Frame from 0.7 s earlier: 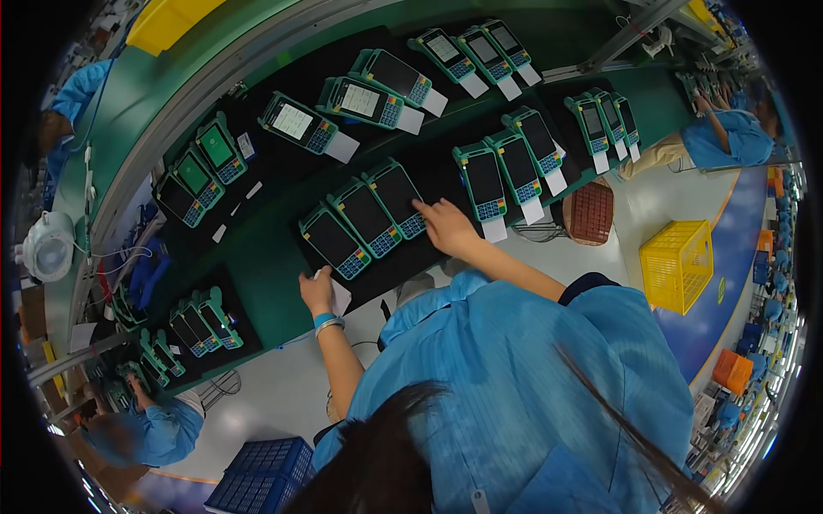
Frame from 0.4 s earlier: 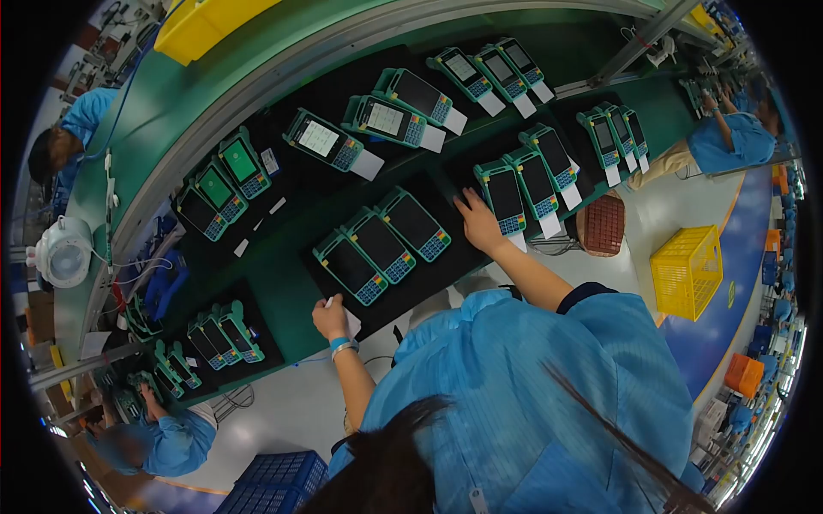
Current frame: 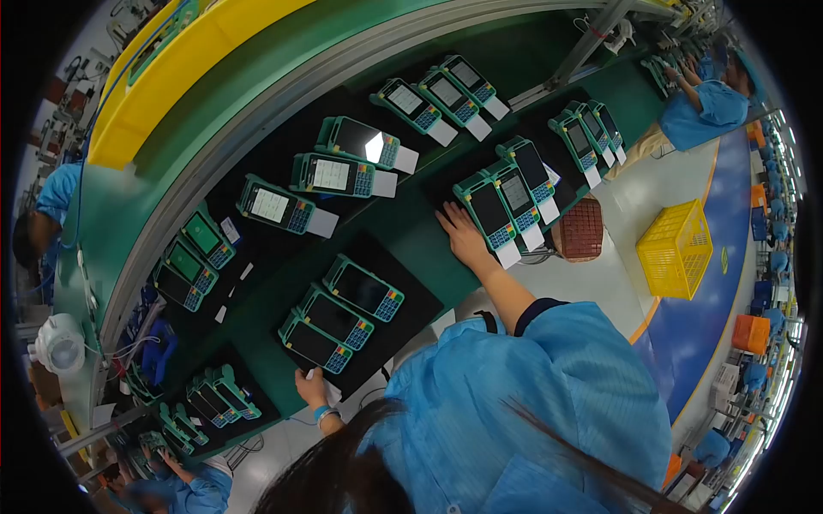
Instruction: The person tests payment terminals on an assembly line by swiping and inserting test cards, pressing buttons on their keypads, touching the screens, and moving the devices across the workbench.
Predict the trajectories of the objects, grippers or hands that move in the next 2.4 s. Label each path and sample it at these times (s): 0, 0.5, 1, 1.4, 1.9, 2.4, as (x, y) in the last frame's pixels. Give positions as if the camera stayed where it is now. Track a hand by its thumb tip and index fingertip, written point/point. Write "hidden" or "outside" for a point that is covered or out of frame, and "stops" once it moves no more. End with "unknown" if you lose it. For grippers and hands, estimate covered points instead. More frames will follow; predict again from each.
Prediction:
black tray with three green payment terminals: (512, 195) (601, 129) (614, 115) stops
black tray with three green payment terminals: (447, 95) (447, 95) (447, 95) (449, 94) (457, 96) (502, 127)
white test card: (332, 392) (374, 373) (432, 332) (427, 346) (420, 346) (399, 332)
left hand: (317, 370)/(299, 369) (361, 347)/(331, 346) (414, 304)/(384, 310) (407, 324)/(383, 330) (402, 324)/(373, 327) (380, 313)/(347, 311)
right hand: (454, 231)/(439, 211) (562, 157)/(551, 139) (544, 109)/(539, 100) (499, 100)/(496, 92) (502, 95)/(501, 85) (541, 127)/(533, 114)

